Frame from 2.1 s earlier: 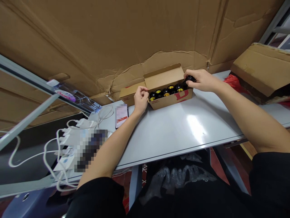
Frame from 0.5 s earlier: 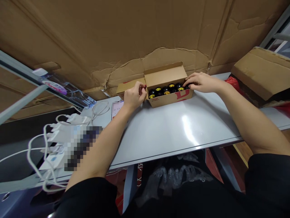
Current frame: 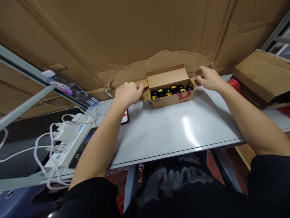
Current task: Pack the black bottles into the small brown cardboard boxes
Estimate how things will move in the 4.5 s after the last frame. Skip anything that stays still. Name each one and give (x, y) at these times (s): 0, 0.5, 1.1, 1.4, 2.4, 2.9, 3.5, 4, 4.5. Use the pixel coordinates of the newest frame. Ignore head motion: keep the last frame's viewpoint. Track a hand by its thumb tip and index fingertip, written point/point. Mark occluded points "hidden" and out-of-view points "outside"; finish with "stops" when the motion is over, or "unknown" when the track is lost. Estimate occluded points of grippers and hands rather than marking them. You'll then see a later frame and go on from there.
small brown cardboard box with red print: (171, 92) (171, 93) (172, 93) (172, 92) (169, 95) (184, 89) (181, 82) stops
small brown cardboard box with red print: (143, 88) (143, 88) (143, 88) (143, 88) (143, 88) (144, 90) (145, 90) (144, 91) (149, 101)
left hand: (144, 86)/(137, 95) (149, 92)/(142, 92) (154, 96)/(152, 86) (148, 88)/(142, 84) (157, 100)/(155, 97) (140, 97)/(138, 85) (140, 97)/(139, 85) (137, 99)/(136, 86) (135, 109)/(139, 95)
right hand: (193, 78)/(192, 74) (183, 87)/(183, 87) (180, 88)/(189, 60) unknown

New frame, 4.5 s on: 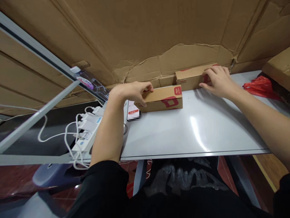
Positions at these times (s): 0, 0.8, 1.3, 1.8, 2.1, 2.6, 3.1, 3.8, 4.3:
small brown cardboard box with red print: (196, 78) (219, 71) stops
small brown cardboard box with red print: (160, 99) (179, 101) (184, 99) (185, 96) (184, 96) (183, 97) (183, 94) (179, 92) (180, 90)
black bottle: hidden hidden hidden hidden hidden (161, 101) (160, 96) (160, 92) (160, 89)
left hand: (147, 105)/(151, 92) (170, 104)/(172, 95) (172, 89)/(170, 88) (175, 95)/(175, 95) (161, 92)/(168, 90) (161, 95)/(156, 100) (159, 98)/(164, 94) (161, 96)/(161, 91) (162, 94)/(161, 89)
right hand: (200, 84)/(201, 78) (192, 101)/(188, 90) (194, 90)/(193, 79) (195, 77)/(198, 65) (188, 96)/(196, 60) (196, 85)/(197, 61) (206, 79)/(202, 56) (194, 88)/(189, 88) (187, 97)/(183, 94)

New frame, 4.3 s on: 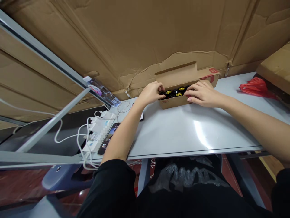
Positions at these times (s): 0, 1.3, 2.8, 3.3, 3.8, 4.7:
black bottle: (162, 93) (164, 91) (166, 105) (167, 111) (165, 108) (164, 108)
black bottle: hidden (187, 89) (192, 101) (193, 103) (192, 102) hidden
left hand: (164, 96)/(163, 92) (160, 89)/(161, 86) (164, 110)/(166, 105) (161, 107)/(166, 107) (159, 107)/(161, 105) (168, 97)/(171, 97)
right hand: (187, 98)/(183, 96) (186, 92)/(180, 87) (193, 107)/(187, 103) (191, 105)/(191, 103) (189, 103)/(187, 98) (178, 105)/(176, 93)

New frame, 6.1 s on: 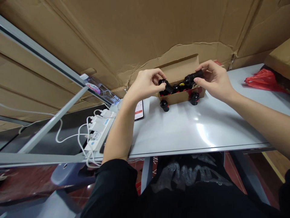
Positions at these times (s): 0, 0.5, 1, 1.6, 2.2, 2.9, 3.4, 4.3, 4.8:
black bottle: (166, 86) (173, 107) stops
black bottle: (194, 78) (192, 77) (186, 87) (188, 103) stops
black bottle: hidden hidden hidden hidden (181, 84) (181, 77) (183, 91) (181, 103) (182, 105)
left hand: (162, 87)/(165, 83) (168, 107)/(173, 109) (186, 83)/(184, 82) (187, 104)/(189, 99) (180, 88)/(180, 86) (184, 75)/(175, 78) (181, 100)/(185, 87) (180, 109)/(181, 101) (185, 92)/(181, 92)
right hand: (191, 80)/(194, 73) (190, 82)/(196, 73) (183, 94)/(184, 78) (196, 85)/(188, 86) (185, 102)/(183, 90) (185, 95)/(184, 83) (186, 96)/(184, 86) (185, 105)/(182, 92) (187, 89)/(181, 86)

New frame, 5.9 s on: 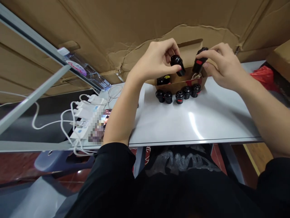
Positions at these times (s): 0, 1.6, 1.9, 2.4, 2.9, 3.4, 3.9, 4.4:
black bottle: (178, 64) (192, 100) stops
black bottle: (200, 61) (207, 105) (209, 106) (210, 99) (206, 99) (202, 98) hidden hidden
black bottle: (164, 80) (169, 77) (179, 68) (179, 117) (179, 113) (181, 105) (183, 103) (180, 100)
left hand: (178, 69)/(179, 61) (165, 77)/(164, 76) (173, 73)/(170, 65) (173, 120)/(178, 114) (177, 119)/(181, 112) (178, 108)/(183, 100) (161, 81)/(163, 78) (160, 84)/(161, 81)
right hand: (201, 64)/(193, 57) (208, 111)/(196, 104) (202, 107)/(198, 106) (208, 105)/(198, 99) unknown

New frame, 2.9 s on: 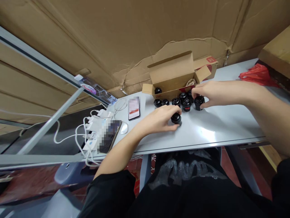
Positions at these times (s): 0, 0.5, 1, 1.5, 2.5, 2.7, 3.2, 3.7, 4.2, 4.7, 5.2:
black bottle: (158, 103) (158, 103) (158, 103) (158, 103) (158, 103) (158, 103) (158, 103) (158, 103) (160, 102) (160, 102) (151, 95)
black bottle: (176, 119) (178, 110) (179, 109) (177, 106) stops
black bottle: (158, 91) (158, 91) (158, 91) (157, 89) (168, 110) stops
left hand: (176, 124)/(179, 117) (177, 113)/(181, 105) (158, 90)/(160, 88) (158, 93)/(160, 90) (165, 111)/(167, 108) (164, 94)/(160, 93) (158, 94)/(152, 93) (166, 112)/(160, 103) (162, 110)/(159, 101) (159, 106)/(162, 101) (152, 97)/(151, 95)

